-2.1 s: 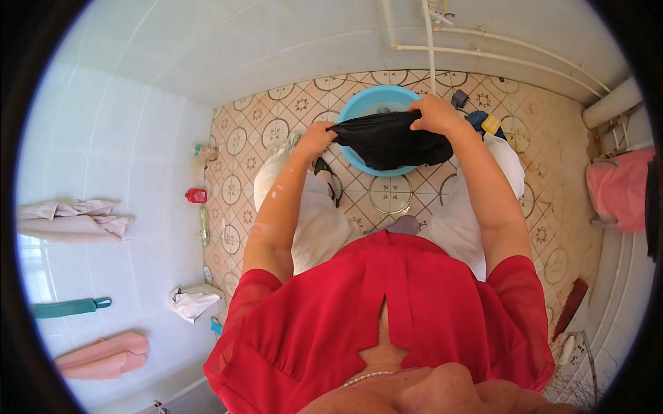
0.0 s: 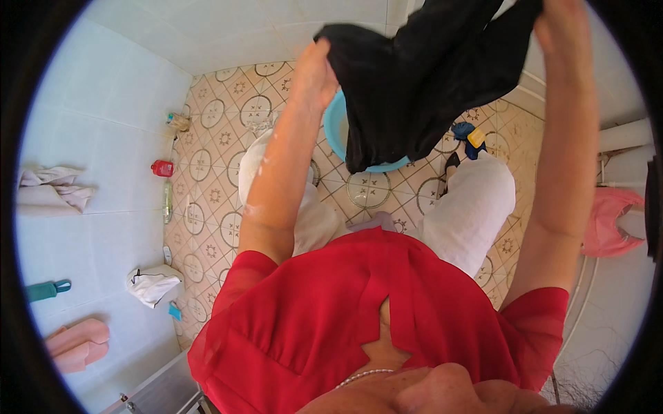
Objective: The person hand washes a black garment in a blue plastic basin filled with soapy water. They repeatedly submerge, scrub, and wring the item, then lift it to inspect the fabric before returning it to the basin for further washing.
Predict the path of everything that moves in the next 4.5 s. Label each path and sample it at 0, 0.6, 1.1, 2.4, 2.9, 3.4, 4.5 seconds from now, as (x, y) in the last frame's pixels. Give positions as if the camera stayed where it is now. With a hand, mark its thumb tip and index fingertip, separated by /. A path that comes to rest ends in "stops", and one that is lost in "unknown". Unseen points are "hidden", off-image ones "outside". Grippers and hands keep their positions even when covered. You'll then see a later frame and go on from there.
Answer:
black garment: (414, 78) (379, 134) (379, 148) (377, 154) (384, 151) (376, 151) (374, 148)
left hand: (329, 39)/(345, 32) (333, 117)/(334, 122) (357, 133)/(347, 129) (346, 120)/(353, 128) (355, 118)/(365, 120) (347, 121)/(354, 128) (352, 110)/(358, 115)
right hand: outside (416, 89)/(418, 94) (388, 121)/(393, 112) (382, 129)/(382, 122) (350, 119)/(355, 121) (383, 127)/(383, 115) (363, 129)/(366, 124)

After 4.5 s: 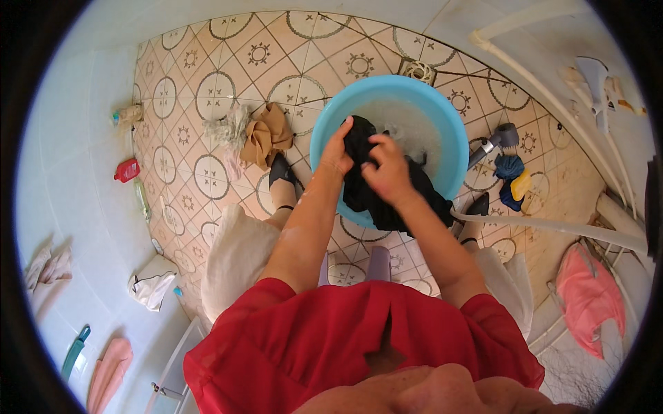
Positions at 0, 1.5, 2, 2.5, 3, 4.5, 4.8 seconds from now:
black garment: (381, 199) (387, 173) (405, 190) (385, 178) (408, 187) (390, 202) (384, 225)
left hand: (355, 120)/(364, 123) (355, 129)/(367, 129) (364, 129)/(375, 135) (351, 126)/(363, 127) (356, 136)/(367, 137) (379, 150)/(396, 151) (372, 173)/(392, 168)
right hand: (369, 164)/(374, 156) (397, 124)/(406, 119) (345, 174)/(350, 167) (395, 138)/(398, 123) (352, 154)/(357, 149) (379, 151)/(391, 148) (382, 174)/(394, 171)

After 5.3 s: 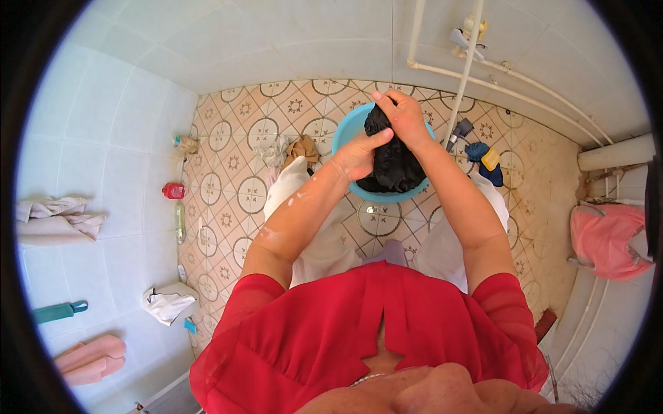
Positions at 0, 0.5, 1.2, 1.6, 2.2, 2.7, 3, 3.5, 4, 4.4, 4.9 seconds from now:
black garment: (392, 160) (393, 150) (395, 174) (393, 165) (386, 144) (409, 163) (380, 193) (387, 174) (387, 173) (395, 157) (414, 172)
left hand: (384, 124)/(399, 124) (394, 137)/(407, 137) (410, 149)/(409, 150) (405, 142)/(404, 135) (326, 117)/(338, 110) (352, 129)/(355, 129) (393, 142)/(384, 150) (354, 130)/(358, 120) (353, 114)/(359, 113) (326, 104)/(330, 98) (370, 156)/(368, 154)
right hand: (376, 98)/(379, 107) (380, 107)/(364, 105) (381, 122)/(377, 124) (390, 108)/(381, 107) (440, 116)/(432, 109) (434, 123)/(424, 114) (377, 182)/(368, 176) (359, 219)/(346, 215) (396, 150)/(389, 138) (455, 115)/(445, 108) (468, 115)/(458, 106)

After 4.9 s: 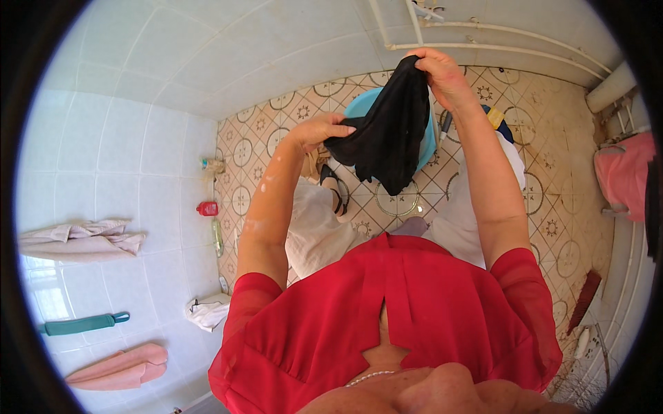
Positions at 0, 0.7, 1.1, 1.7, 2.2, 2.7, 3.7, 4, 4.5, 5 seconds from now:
black garment: (392, 129) (376, 117) (382, 120) (341, 101) (354, 98) (386, 142) (399, 164) (399, 152) (400, 168) (398, 156)
left hand: (350, 126)/(354, 128) (304, 85)/(295, 85) (315, 108)/(316, 102) (221, 19)/(234, 18) (244, 67)/(258, 64) (343, 123)/(350, 125) (366, 132)/(380, 138) (366, 135)/(373, 128) (374, 146)/(375, 152) (367, 137)/(375, 138)
right hand: (419, 62)/(406, 58) (422, 62)/(412, 57) (428, 61)/(419, 56) (394, 105)/(392, 98) (416, 70)/(395, 53) (396, 112)/(400, 106) (380, 141)/(375, 131) (361, 136)/(366, 134) (397, 137)/(399, 128) (362, 136)/(368, 136)

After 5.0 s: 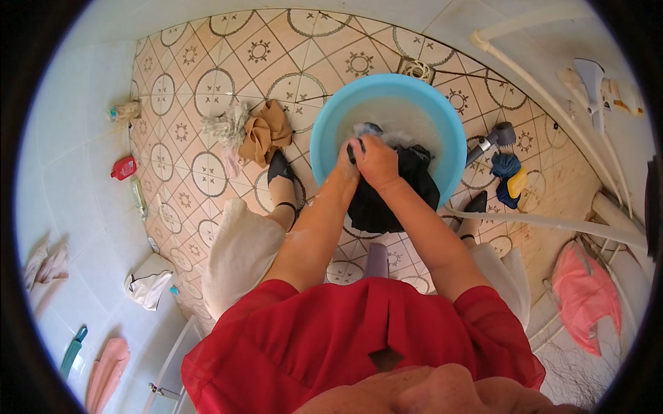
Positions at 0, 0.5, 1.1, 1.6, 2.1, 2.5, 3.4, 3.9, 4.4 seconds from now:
black garment: (392, 193) (381, 185) (385, 169) (386, 192) (386, 175) (383, 186) (384, 184) (386, 191) (381, 189)
left hand: (355, 130)/(364, 131) (362, 139)/(364, 131) (348, 127)/(350, 124) (354, 124)/(365, 128) (355, 130)/(366, 130) (358, 126)/(367, 133) (358, 124)/(369, 129) (370, 137)/(380, 139) (359, 131)/(365, 134)
right hand: (352, 146)/(360, 145) (385, 149)/(388, 148) (411, 117)/(414, 109) (369, 157)/(369, 148) (408, 116)/(415, 112) (387, 146)/(379, 131) (392, 148)/(388, 138) (381, 128)/(387, 128) (383, 153)/(381, 135)

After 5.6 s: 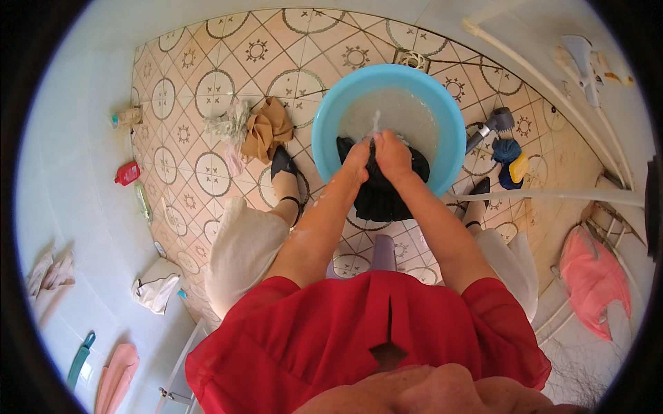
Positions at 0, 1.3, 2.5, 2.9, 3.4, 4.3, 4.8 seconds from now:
black garment: (380, 188) (386, 166) (381, 165) (383, 163) (379, 159) (385, 159) (379, 161)
left hand: (371, 130)/(380, 138) (362, 137)/(364, 142) (349, 134)/(339, 142) (352, 134)/(342, 139) (350, 117)/(347, 113) (352, 124)/(348, 123) (348, 116)/(354, 114)
right hand: (375, 138)/(382, 141) (419, 131)/(434, 112) (417, 142)/(418, 135) (439, 92)/(442, 82) (418, 109)/(416, 98) (448, 80)/(462, 69) (391, 132)/(394, 124)

